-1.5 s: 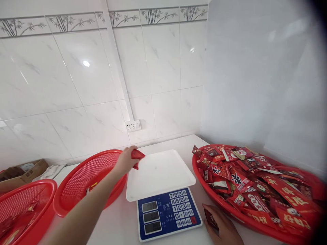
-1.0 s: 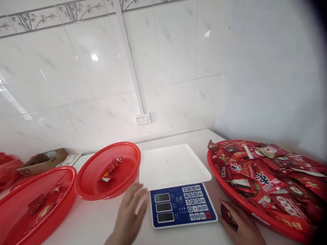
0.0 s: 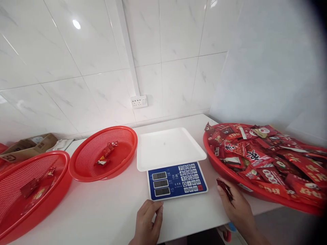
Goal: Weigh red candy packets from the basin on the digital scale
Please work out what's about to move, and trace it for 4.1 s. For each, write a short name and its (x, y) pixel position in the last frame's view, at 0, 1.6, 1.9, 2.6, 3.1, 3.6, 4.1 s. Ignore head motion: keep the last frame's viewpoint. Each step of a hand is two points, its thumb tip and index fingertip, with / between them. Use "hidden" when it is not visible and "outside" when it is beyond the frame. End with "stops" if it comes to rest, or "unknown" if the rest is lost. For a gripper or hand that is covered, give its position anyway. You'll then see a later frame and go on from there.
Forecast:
dark red packet with white emblem: (225, 190) (150, 152) stops
long flat red packet with gold lettering: hidden hidden hidden (295, 142) (182, 144) stops
right hand: (219, 186)/(217, 179) (218, 140)/(216, 126) (298, 162)/(295, 149) (259, 144)/(250, 134) (216, 147)/(211, 134) (256, 155)/(259, 148) (250, 141)/(250, 139)

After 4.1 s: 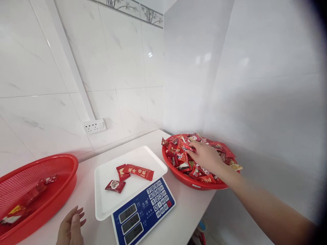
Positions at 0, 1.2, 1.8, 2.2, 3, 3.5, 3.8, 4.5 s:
red packet with white markings: (190, 148) (124, 190) (124, 190) (124, 190) (124, 190) (126, 187) (121, 182) (129, 180)
tiny orange-red candy packet: hidden hidden (223, 169) (217, 160) (125, 179) stops
left hand: (78, 214)/(79, 207) (70, 220)/(74, 212) unknown
right hand: (190, 150)/(190, 148) (198, 154)/(193, 147) (219, 170)/(213, 162) (214, 161)/(212, 155) (140, 175)/(138, 170) (121, 188)/(117, 180) (116, 199)/(109, 193) (178, 197)/(181, 207)

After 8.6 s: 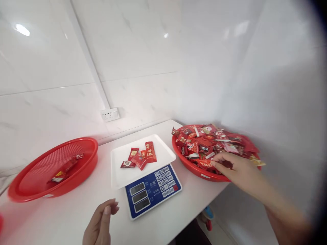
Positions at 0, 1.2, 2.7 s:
red packet with white markings: (139, 161) (139, 161) (133, 163)
small orange-red packet with gold print: (205, 163) (150, 163) (150, 163)
left hand: (110, 205)/(113, 203) (126, 174)/(131, 171) (134, 147)/(133, 148)
right hand: (211, 162)/(212, 165) (183, 191)/(182, 192) (186, 195)/(183, 194)

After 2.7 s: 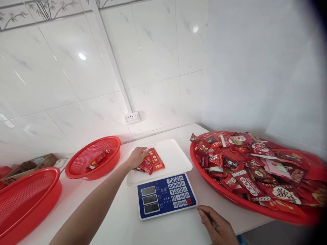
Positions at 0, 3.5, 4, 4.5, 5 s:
long flat red packet with gold lettering: (156, 159) (156, 159) (151, 159) (155, 162) (150, 163)
red packet with white markings: (147, 165) hidden hidden (111, 168) (111, 168)
small orange-red packet with gold print: (159, 166) (159, 166) (159, 169) (116, 149) (109, 162)
left hand: (149, 149)/(149, 150) (150, 164)/(155, 162) (123, 169)/(127, 162) (145, 178)/(150, 168) (139, 172)/(147, 165)
right hand: (199, 212)/(197, 210) (192, 209)/(190, 207) (162, 172)/(156, 169) (130, 144)/(133, 136) (140, 159)/(140, 154)

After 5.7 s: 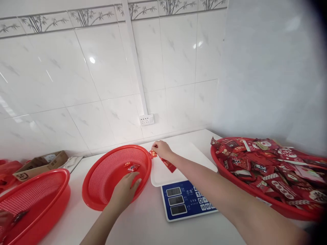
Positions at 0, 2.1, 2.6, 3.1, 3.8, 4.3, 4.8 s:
long flat red packet with gold lettering: (169, 164) (120, 177) stops
small red packet with white lettering: hidden hidden hidden (275, 156) (213, 202) (192, 189) (187, 181)
dark red packet with gold characters: hidden hidden hidden hidden (208, 219) (183, 197) (172, 183)
maroon candy packet: hidden hidden hidden hidden hidden (205, 221) (176, 202)
right hand: (153, 147)/(152, 150) (280, 157)/(269, 153) (263, 161)/(254, 155) (265, 148)/(267, 139) (225, 191)/(217, 187) (204, 187)/(198, 177) (193, 171)/(192, 171)

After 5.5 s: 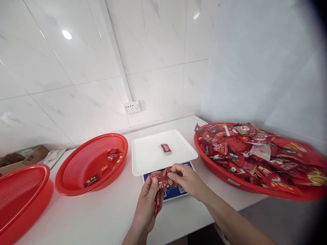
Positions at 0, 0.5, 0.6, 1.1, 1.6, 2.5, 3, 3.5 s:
dark red packet with gold characters: (163, 179) (161, 173) (160, 175) (161, 179) (155, 148) stops
maroon candy packet: (158, 201) (151, 199) (148, 198) (153, 204) (153, 201) (171, 200) (183, 151) (162, 185)
left hand: (158, 176)/(161, 175) (148, 173)/(157, 178) (145, 172)/(155, 175) (152, 175)/(156, 185) (150, 180)/(149, 187) (165, 196)/(168, 193) (137, 156)/(140, 160) (156, 171)/(158, 181)
right hand: (166, 175)/(172, 180) (172, 174)/(169, 176) (173, 179)/(166, 180) (167, 178)/(164, 174) (162, 181)/(158, 174) (177, 199)/(171, 198) (185, 150)/(184, 149) (164, 181)/(164, 185)

